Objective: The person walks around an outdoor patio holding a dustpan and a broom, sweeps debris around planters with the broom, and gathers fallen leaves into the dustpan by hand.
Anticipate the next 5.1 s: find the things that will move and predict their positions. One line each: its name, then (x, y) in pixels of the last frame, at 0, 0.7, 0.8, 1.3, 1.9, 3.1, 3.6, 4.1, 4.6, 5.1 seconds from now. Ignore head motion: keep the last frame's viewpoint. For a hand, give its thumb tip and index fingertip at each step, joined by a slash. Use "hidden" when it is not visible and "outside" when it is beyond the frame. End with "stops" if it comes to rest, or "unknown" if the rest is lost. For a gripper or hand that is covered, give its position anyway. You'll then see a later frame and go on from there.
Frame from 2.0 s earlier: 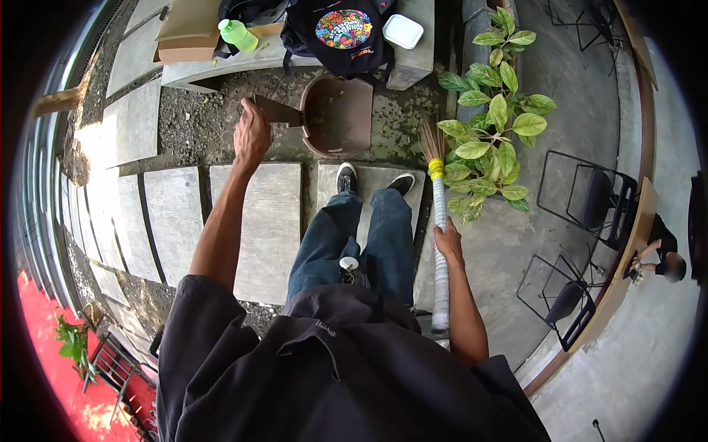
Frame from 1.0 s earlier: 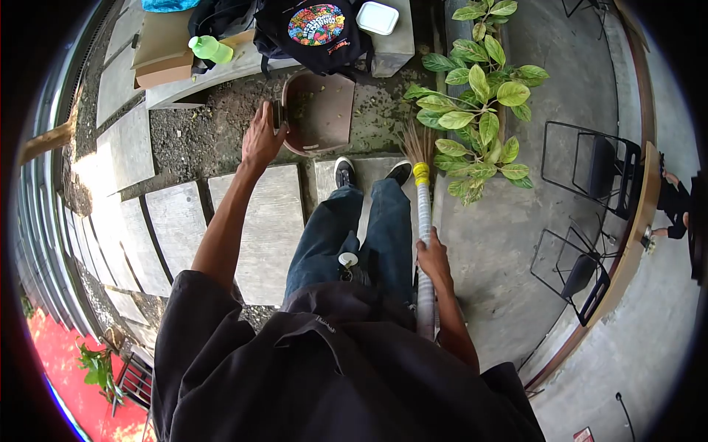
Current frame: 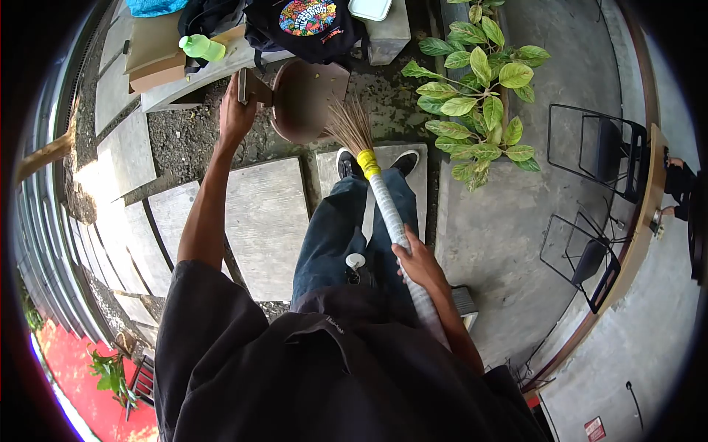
brown long-handled dustpan: (303, 99) (291, 109) (287, 110) (281, 115) (269, 122) (298, 115) (280, 135) (219, 162) (184, 153) (174, 151)
stick broom with white handle and yellow band: (379, 191) (376, 179) (376, 181) (416, 169) (430, 180) (378, 192) (372, 189) (257, 236) (255, 233) (255, 255)
left hand: (253, 93)/(238, 70) (230, 125)/(223, 108) (229, 130)/(219, 113) (231, 142)/(221, 123) (235, 148)/(223, 129) (243, 144)/(239, 122) (196, 165)/(187, 151) (160, 155)/(154, 143) (154, 149)/(146, 136) (156, 155)/(151, 139)
right hand: (396, 247)/(407, 226) (391, 234)/(403, 208) (392, 244)/(405, 216) (428, 229)/(442, 206) (449, 239)/(459, 212) (384, 238)/(398, 216) (359, 239)/(383, 220) (255, 281)/(272, 264) (250, 270)/(270, 258) (241, 301)/(265, 293)

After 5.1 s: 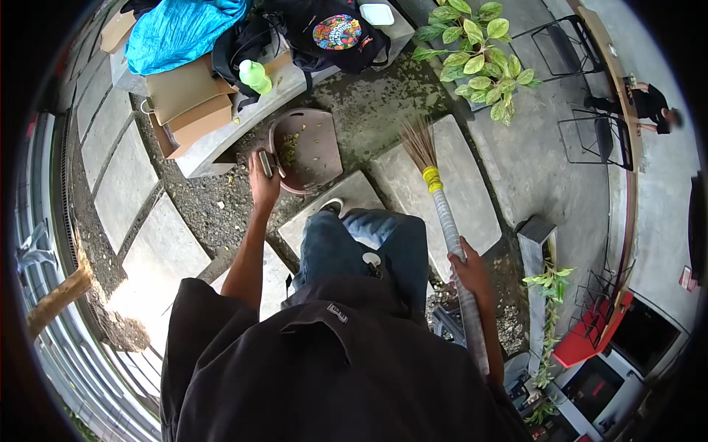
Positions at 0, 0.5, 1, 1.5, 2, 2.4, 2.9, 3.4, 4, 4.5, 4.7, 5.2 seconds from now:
brown long-handled dustpan: (302, 151) (343, 118) (357, 106) (356, 106) (346, 115) (333, 121) (308, 142) (300, 152) (285, 171) (285, 175) (282, 176) (273, 184)
stick broom with white handle and yellow band: (441, 206) (486, 136) (509, 126) (505, 131) (483, 148) (428, 176) (424, 191) (422, 191) (376, 209) (376, 224) (393, 207) (372, 226)
left hand: (274, 167)/(264, 148) (305, 145)/(298, 124) (315, 130)/(307, 108) (298, 133)/(290, 114) (278, 144)/(268, 128) (268, 149)/(260, 131) (243, 166)/(234, 148) (232, 187)/(220, 172) (223, 214)/(212, 201) (233, 223)/(223, 207) stops
right hand: (450, 256)/(462, 238) (490, 162)/(495, 153) (523, 159)/(524, 149) (530, 162)/(526, 154) (501, 183)/(503, 171) (454, 215)/(455, 199) (430, 231)/(441, 212) (438, 239)/(445, 219) (409, 257)/(412, 228) (398, 255)/(403, 233) (423, 250)/(425, 230) (400, 256)/(400, 229)

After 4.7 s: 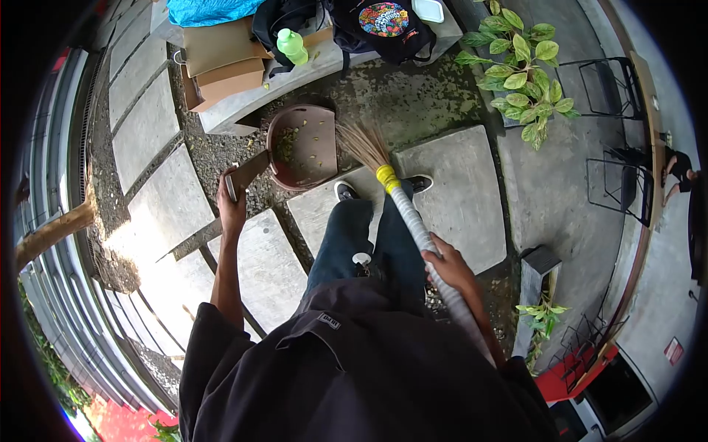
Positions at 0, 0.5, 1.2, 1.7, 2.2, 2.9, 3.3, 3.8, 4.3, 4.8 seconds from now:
brown long-handled dustpan: (298, 148) (299, 149) (305, 147) (295, 151) (308, 150) (363, 128) (364, 128) (353, 129) (346, 129) (342, 127)
stick broom with white handle and yellow band: (402, 202) (377, 217) (382, 206) (399, 216) (457, 216) (475, 235) (463, 235) (469, 233) (455, 228) (438, 227)
left hand: (241, 186)/(234, 169) (239, 190)/(232, 171) (255, 196)/(247, 176) (221, 184)/(213, 174) (213, 209)/(211, 205) (298, 245)/(293, 247) (312, 248)/(300, 246) (321, 252)/(314, 261) (341, 212)/(333, 209) (349, 168)/(339, 166)
right hand: (422, 253)/(429, 233) (398, 254)/(404, 227) (408, 243)/(412, 214) (432, 265)/(437, 240) (479, 262)/(480, 246) (492, 285)/(496, 271) (485, 283)/(487, 270) (488, 283)/(492, 269) (476, 275)/(478, 262) (457, 272)/(458, 260)

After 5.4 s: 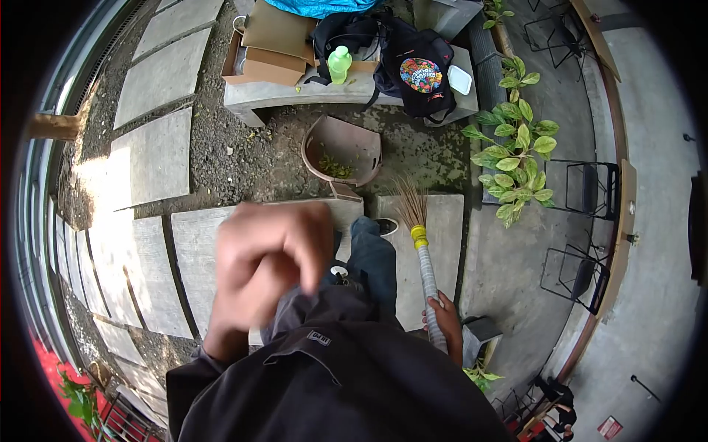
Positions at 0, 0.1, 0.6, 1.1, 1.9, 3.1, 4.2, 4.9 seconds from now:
stick broom with white handle and yellow band: (424, 257) (423, 256) (421, 240) (439, 225) (458, 201) (438, 199) (423, 183) (429, 191)
left hand: (302, 251)/(306, 280) (276, 434)/(308, 424) outside (449, 431)/outside (355, 127)/(351, 125) (327, 108)/(322, 105) (317, 102)/(307, 91) (321, 156)/(319, 158)
right hand: (429, 298)/(429, 292) (429, 296)/(430, 290) (432, 282)/(434, 273) (452, 263)/(452, 255) (475, 231)/(469, 229) (467, 241)/(463, 245) (457, 219)/(456, 219) (470, 228)/(460, 225)

